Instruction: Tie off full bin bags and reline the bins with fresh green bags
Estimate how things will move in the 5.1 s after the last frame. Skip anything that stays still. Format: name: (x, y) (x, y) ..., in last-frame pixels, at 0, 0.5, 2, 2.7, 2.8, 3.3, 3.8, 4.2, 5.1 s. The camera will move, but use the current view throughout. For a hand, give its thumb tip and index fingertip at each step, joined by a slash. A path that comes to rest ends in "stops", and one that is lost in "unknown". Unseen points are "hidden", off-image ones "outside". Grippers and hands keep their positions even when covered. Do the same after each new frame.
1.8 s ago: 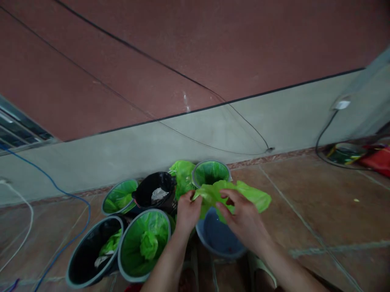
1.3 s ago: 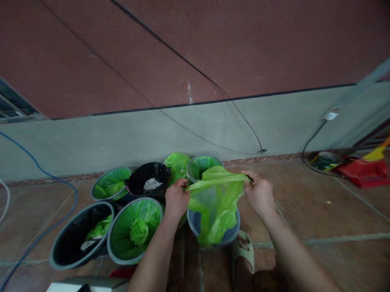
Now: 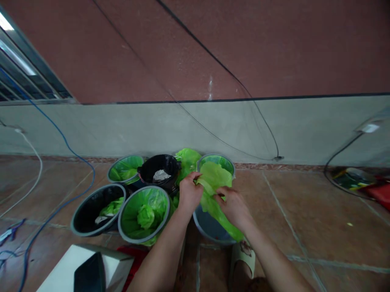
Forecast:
green plastic bin bag: (218, 195) (224, 209) (226, 203) (224, 222) (225, 221) (221, 212) (224, 213) (217, 201) (217, 205)
left hand: (198, 185)/(203, 176) (224, 195)/(215, 172) (201, 182)/(207, 175) (207, 182)/(214, 176) (206, 182)/(212, 176) (196, 176)/(201, 172) (205, 179)/(211, 180) (188, 173)/(193, 170) (186, 171)/(184, 172)
right hand: (218, 194)/(216, 196) (240, 181)/(236, 177) (243, 178)/(239, 174) (231, 185)/(227, 178) (234, 183)/(229, 178) (246, 180)/(242, 176) (238, 187)/(230, 176) (212, 203)/(209, 209) (240, 178)/(235, 176)

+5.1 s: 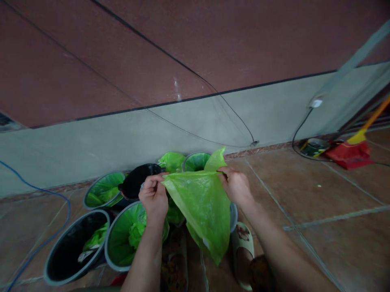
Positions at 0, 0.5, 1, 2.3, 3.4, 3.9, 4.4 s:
green plastic bin bag: (202, 207) (187, 207) (189, 198) (202, 201) (199, 204) (210, 214) (211, 209)
left hand: (164, 181)/(162, 183) (131, 186)/(128, 185) unknown
right hand: (220, 174)/(216, 172) (237, 175)/(231, 173) (240, 168)/(235, 164) (256, 161)/(257, 163) (247, 161)/(256, 155) (205, 183)/(198, 177) (210, 172)/(207, 172)

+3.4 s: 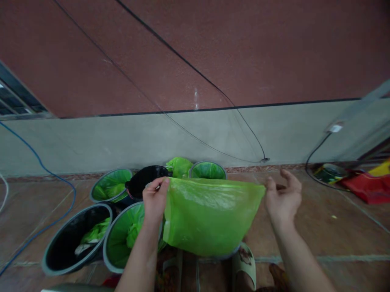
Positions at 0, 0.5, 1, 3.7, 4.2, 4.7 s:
green plastic bin bag: (209, 214) (220, 227) (222, 222) (252, 208) (213, 191) (211, 184)
left hand: (170, 180)/(170, 180) (212, 192)/(213, 184) (215, 196)/(217, 187) (155, 196)/(150, 199) (174, 206)/(170, 214) (162, 196)/(161, 191)
right hand: (263, 178)/(273, 173) (217, 193)/(210, 187) (225, 183)/(221, 183) unknown

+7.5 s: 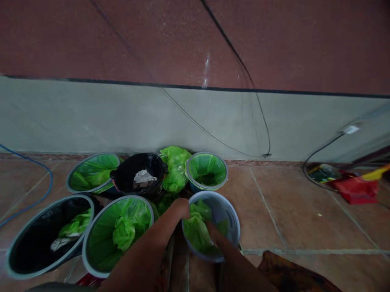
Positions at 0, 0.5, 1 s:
green plastic bin bag: (201, 227) (213, 221) (208, 225)
left hand: (191, 217)/(187, 213) (184, 205)/(186, 206) (188, 200)/(188, 202)

